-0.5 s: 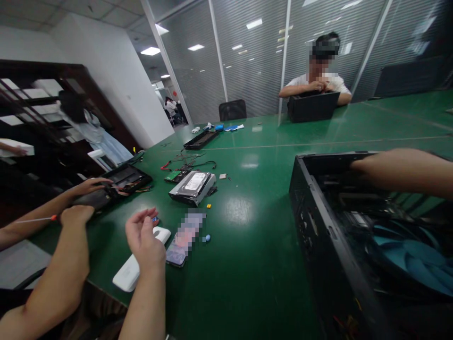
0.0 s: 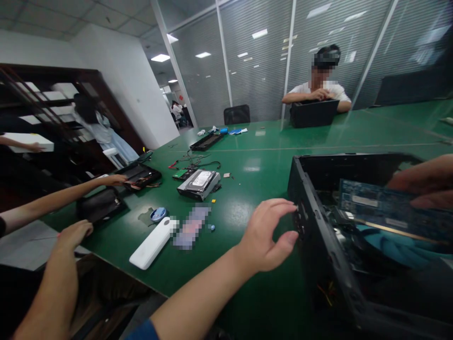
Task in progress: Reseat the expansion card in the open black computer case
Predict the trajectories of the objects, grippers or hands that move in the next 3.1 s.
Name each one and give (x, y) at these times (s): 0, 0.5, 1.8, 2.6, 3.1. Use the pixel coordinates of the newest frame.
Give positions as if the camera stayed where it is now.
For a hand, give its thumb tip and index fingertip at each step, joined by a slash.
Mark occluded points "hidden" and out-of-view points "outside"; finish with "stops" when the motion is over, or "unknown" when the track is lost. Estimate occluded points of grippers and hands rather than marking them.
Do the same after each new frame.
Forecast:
black computer case with teal fan: (375, 250) (375, 250) (414, 218) (349, 76) (349, 76)
black computer case with dark fan: (314, 113) (314, 113) (314, 113) (427, 152) (418, 162)
blue expansion card: hidden (341, 172) (350, 158) hidden hidden
left hand: (293, 236)/(299, 211) (271, 208)/(276, 196) (256, 197)/(259, 192) (271, 205)/(272, 202) (275, 208)/(274, 205)

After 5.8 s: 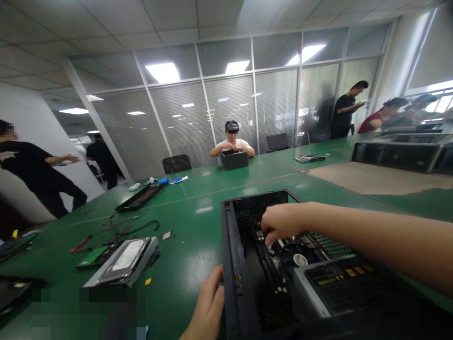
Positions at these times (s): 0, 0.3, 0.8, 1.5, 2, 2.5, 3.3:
black computer case with teal fan: (234, 159) (234, 159) (234, 159) (234, 159) (280, 196) (283, 219) (305, 276)
black computer case with dark fan: (297, 274) (290, 273) (229, 224) (236, 160) stops
left hand: (224, 283)/(231, 265) (213, 292)/(222, 277) (162, 264)/(179, 267) (204, 274)/(208, 286) (209, 275)/(211, 290) (210, 269)/(215, 283) (228, 282)/(232, 285)

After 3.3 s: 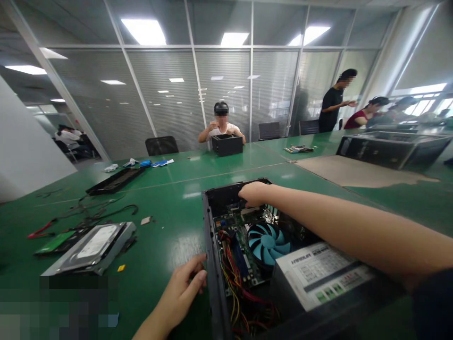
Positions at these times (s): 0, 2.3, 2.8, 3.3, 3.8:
black computer case with teal fan: (283, 264) (263, 247) (193, 172) (218, 146) (218, 146)
black computer case with dark fan: (226, 145) (226, 145) (226, 145) (226, 145) (286, 177)
left hand: (205, 271)/(210, 273) (171, 268)/(181, 255) unknown
right hand: (248, 207)/(244, 199) (306, 297)/(260, 246) (202, 193)/(195, 179) (217, 205)/(213, 189) (254, 178)/(265, 170)

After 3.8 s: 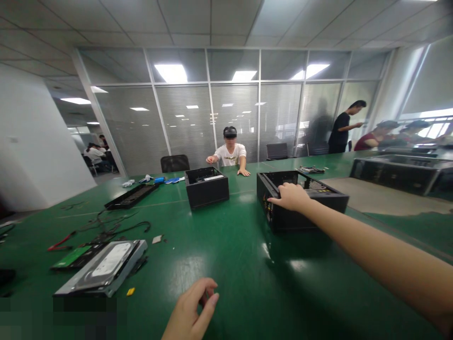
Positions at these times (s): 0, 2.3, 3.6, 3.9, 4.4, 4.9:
black computer case with dark fan: (300, 200) (315, 304) (289, 277) (225, 221) (198, 184) (198, 184)
right hand: (268, 200)/(279, 192) (263, 223)/(251, 221) outside/(307, 300) (242, 230)/(226, 208) (205, 240)/(202, 229) (257, 242)/(254, 229)

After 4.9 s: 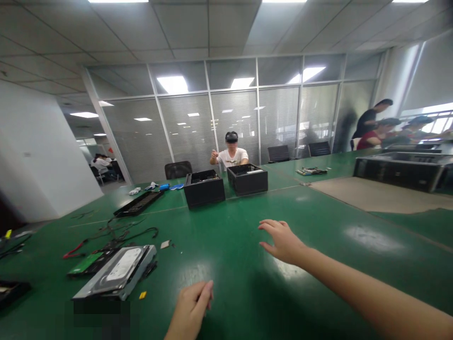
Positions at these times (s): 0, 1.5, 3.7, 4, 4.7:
black computer case with teal fan: (247, 178) hidden hidden (256, 258) (242, 177)
left hand: (211, 283)/(211, 307) (221, 286)/(219, 307) (207, 282)/(213, 301) (172, 283)/(184, 294) (207, 278)/(211, 296)

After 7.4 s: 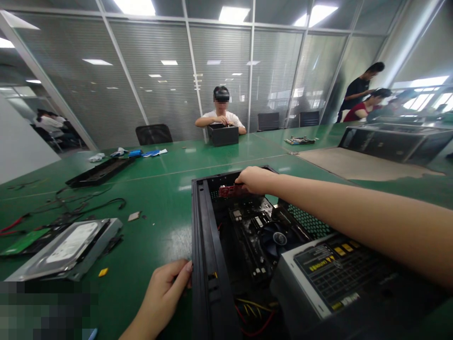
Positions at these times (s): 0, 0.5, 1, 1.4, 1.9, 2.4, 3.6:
black computer case with teal fan: (223, 134) (223, 134) (223, 134) (223, 134) (223, 134) (223, 134) (283, 205)
black computer case with dark fan: (283, 255) (283, 255) (283, 255) (275, 261) (188, 180) (164, 152) (164, 152)
red expansion card: (237, 190) (242, 199) (242, 197) (248, 202) (248, 202) hidden hidden
left hand: (193, 267)/(189, 289) (196, 269)/(191, 291) (193, 263)/(191, 282) (169, 260)/(175, 276) (113, 281)/(134, 285) (162, 275)/(170, 291) (182, 263)/(185, 280)
right hand: (246, 189)/(240, 187) (247, 195)/(243, 192) (240, 199)/(242, 194) outside/(316, 274) (210, 192)/(196, 171) (193, 219)/(185, 197) (270, 230)/(270, 218)

